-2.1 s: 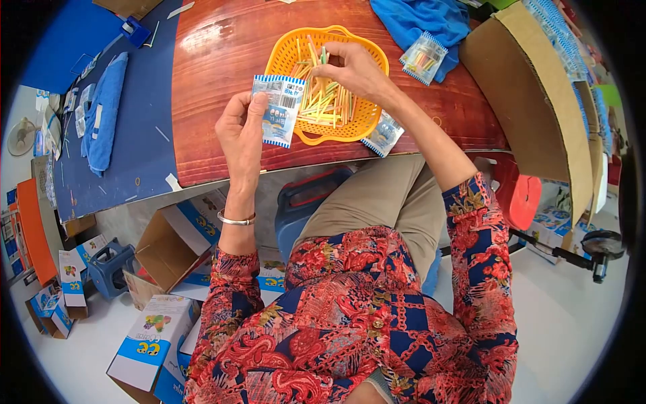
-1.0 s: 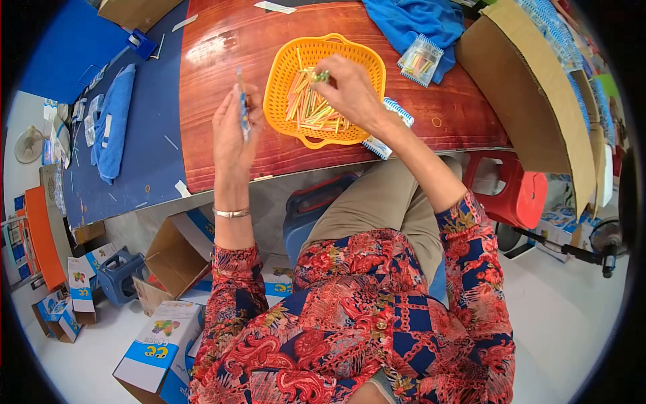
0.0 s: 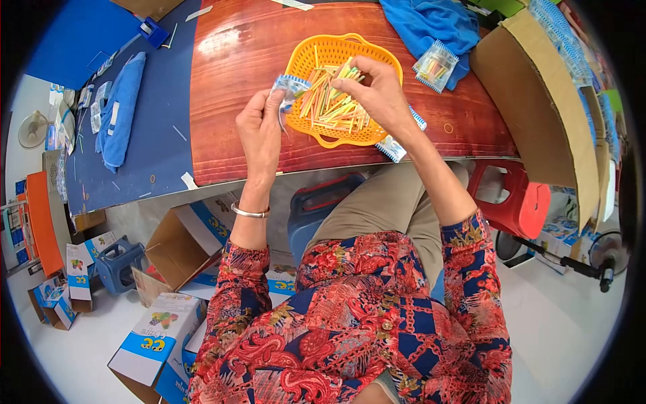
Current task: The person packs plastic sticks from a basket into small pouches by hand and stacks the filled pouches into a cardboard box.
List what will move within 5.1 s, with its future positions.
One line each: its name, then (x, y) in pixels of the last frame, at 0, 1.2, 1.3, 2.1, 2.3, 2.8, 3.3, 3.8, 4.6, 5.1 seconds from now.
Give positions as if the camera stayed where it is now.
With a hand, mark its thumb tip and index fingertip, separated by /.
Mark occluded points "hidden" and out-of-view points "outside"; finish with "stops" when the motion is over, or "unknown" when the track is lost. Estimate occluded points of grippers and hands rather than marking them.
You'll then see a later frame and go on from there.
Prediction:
small blue-and-white plastic pouch: (290, 93) (329, 94) (328, 88) (365, 97) (412, 83) (419, 70) (356, 87) (353, 99) (345, 96) (313, 74)
bunch of colored plastic sticks: (345, 74) (331, 97) (329, 95) hidden hidden hidden hidden hidden hidden hidden
left hand: (279, 92)/(287, 95) (306, 78)/(324, 73) (303, 73)/(319, 68) (363, 99)/(367, 90) (364, 98)/(365, 92) (374, 86)/(374, 72) (350, 98)/(350, 92) (346, 102)/(348, 99) (332, 98)/(338, 98) (305, 84)/(313, 78)
right hand: (336, 85)/(342, 78) (335, 87)/(337, 44) (338, 86)/(341, 48) (365, 83)/(362, 80) (423, 63)/(417, 62) (431, 48)/(427, 45) (382, 68)/(382, 55) (379, 77)/(385, 93) (357, 61)/(357, 59) (362, 81)/(366, 81)

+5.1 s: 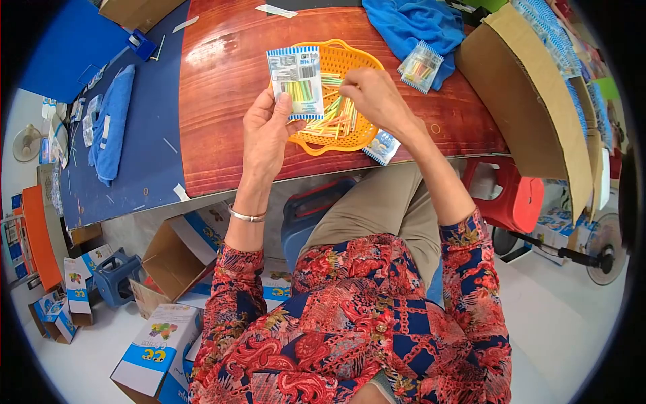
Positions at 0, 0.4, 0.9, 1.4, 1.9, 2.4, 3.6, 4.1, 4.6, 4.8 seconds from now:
small blue-and-white plastic pouch: (297, 83) (325, 92) (414, 64) (422, 70) stops
small blue-and-white plastic pouch: (384, 145) (384, 145) (384, 145) (384, 145) (385, 134) (404, 130) (266, 110) stops
bunch of colored plastic sticks: hidden hidden hidden hidden hidden hidden hidden (303, 113) (313, 79) (310, 85)
left hand: (288, 93)/(296, 87) (331, 105)/(327, 83) (349, 100)/(350, 87) (328, 105)/(330, 97) (340, 114)/(342, 107) (384, 132)/(386, 118) (254, 111)/(264, 111) stops
right hand: (346, 87)/(350, 86) (327, 89)/(328, 82) (421, 54)/(417, 52) (432, 63)/(442, 55) (388, 140)/(390, 132) (410, 138)/(412, 131) (303, 113)/(302, 109) (308, 113)/(309, 108) (309, 81)/(312, 83) (308, 95)/(310, 96)

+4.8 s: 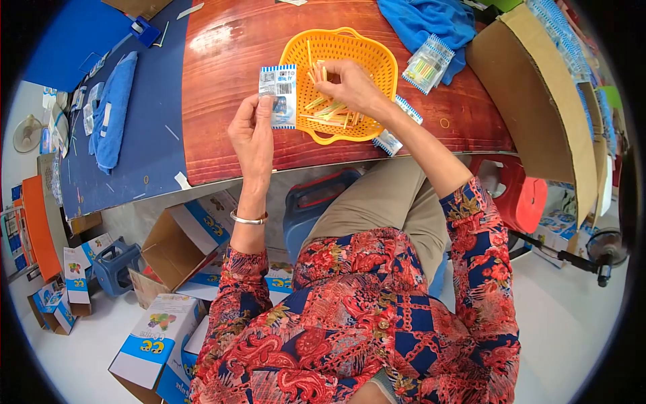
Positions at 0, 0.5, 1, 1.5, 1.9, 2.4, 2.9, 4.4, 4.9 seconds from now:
small blue-and-white plastic pouch: (278, 97) (307, 101) (318, 96) (299, 88) (294, 88) (300, 89) (319, 91) (316, 68) (341, 75)
bunch of colored plastic sticks: (319, 73) (349, 38) (334, 49) (306, 72) (302, 69) (308, 73) hidden hidden hidden
few green and yellow plastic sticks: hidden hidden hidden hidden hidden (348, 44) (344, 25) (337, 36) hidden
left hand: (267, 98)/(274, 96) (295, 106)/(296, 98) (302, 101)/(303, 89) (288, 94)/(289, 81) (285, 94)/(284, 82) (290, 96)/(288, 83) (308, 97)/(306, 84) (309, 72)/(309, 66) (332, 85)/(331, 70)
right hand: (317, 82)/(319, 84) (349, 34)/(344, 38) (322, 63)/(324, 64) (339, 65)/(333, 62) (333, 84)/(333, 83) (344, 57)/(351, 64) (333, 32)/(331, 34) (364, 44)/(365, 32) (351, 49)/(346, 42)

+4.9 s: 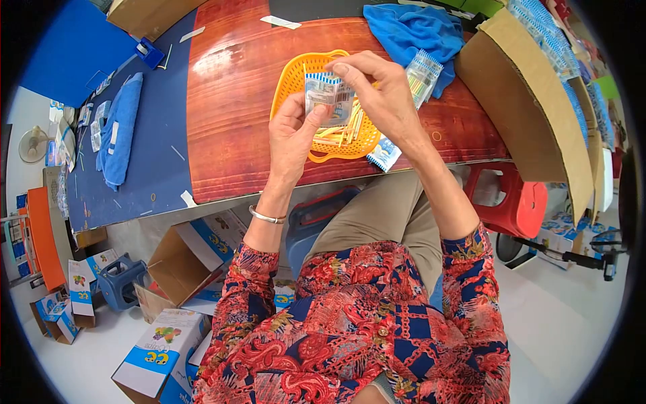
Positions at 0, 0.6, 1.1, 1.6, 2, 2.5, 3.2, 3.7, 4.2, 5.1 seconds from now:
small blue-and-white plastic pouch: (329, 99) (335, 101) (333, 101) (333, 98) (345, 101) (428, 80) (417, 81) stops
small blue-and-white plastic pouch: (385, 153) (385, 153) (385, 153) (385, 153) (385, 153) (385, 153) (395, 142) (406, 138) (330, 127) (289, 124)
left hand: (324, 108)/(322, 94) (326, 107)/(331, 97) (316, 101)/(327, 100) (333, 109)/(328, 95) (338, 110)/(338, 100) (338, 114)/(338, 109) (340, 122)/(341, 118) (377, 126)/(375, 106) (320, 113)/(319, 107) (276, 116)/(280, 118)
right hand: (337, 74)/(333, 67) (347, 77)/(343, 68) (350, 96)/(349, 93) (349, 95)/(347, 92) (345, 104)/(341, 95) (429, 74)/(429, 72) (394, 145)/(399, 137) (418, 123)/(420, 118) (331, 104)/(337, 105) (308, 88)/(313, 86)

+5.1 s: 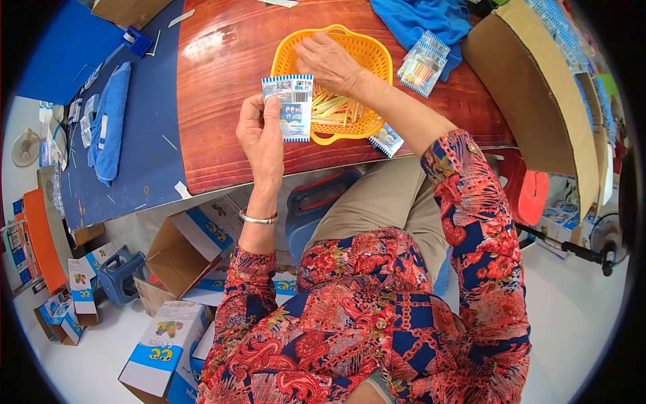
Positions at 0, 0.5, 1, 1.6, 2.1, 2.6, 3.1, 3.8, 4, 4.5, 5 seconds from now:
small blue-and-white plastic pouch: (289, 108) (284, 106) (284, 105) (287, 104) (255, 105) (257, 108) (277, 111) (289, 108) (303, 108) (314, 108) (316, 108)
bunch of colored plastic sticks: hidden hidden hidden hidden hidden (332, 63) (334, 62) (335, 53) (342, 47) (346, 54) (347, 53)
left hand: (273, 99)/(277, 101) (266, 97)/(272, 96) (266, 97)/(273, 97) (270, 97)/(274, 95) (245, 102)/(250, 93) (257, 99)/(255, 93) (270, 98)/(272, 92) (272, 97)/(279, 98) (286, 98)/(288, 96) (298, 98)/(301, 91) (299, 99)/(303, 91)
right hand: (307, 68)/(312, 66) (305, 81)/(318, 70) (299, 86)/(300, 81) (343, 79)/(335, 73) (335, 84)/(336, 82) (323, 73)/(323, 72) (329, 69)/(330, 66) (331, 50)/(328, 49) (336, 48)/(333, 40) (336, 59)/(334, 53) (337, 54)/(335, 49)

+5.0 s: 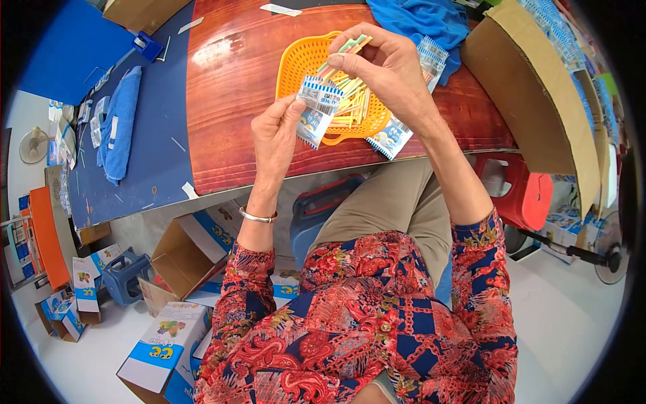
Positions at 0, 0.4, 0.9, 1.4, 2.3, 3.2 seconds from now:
small blue-and-white plastic pouch: (317, 111) (324, 109) (322, 101) (331, 96) (419, 85) (420, 86)
bunch of colored plastic sticks: (343, 58) (337, 63) (318, 81) (331, 103) hidden hidden
left hand: (302, 102)/(305, 95) (307, 100)/(310, 89) (307, 92)/(312, 78) (308, 86)/(317, 78) (515, 382)/(502, 344) outside/(486, 365)
right hand: (334, 59)/(332, 54) (323, 78)/(323, 73) (327, 75)/(327, 51) (346, 81)/(339, 66) (434, 65)/(439, 59) (399, 133)/(405, 120)

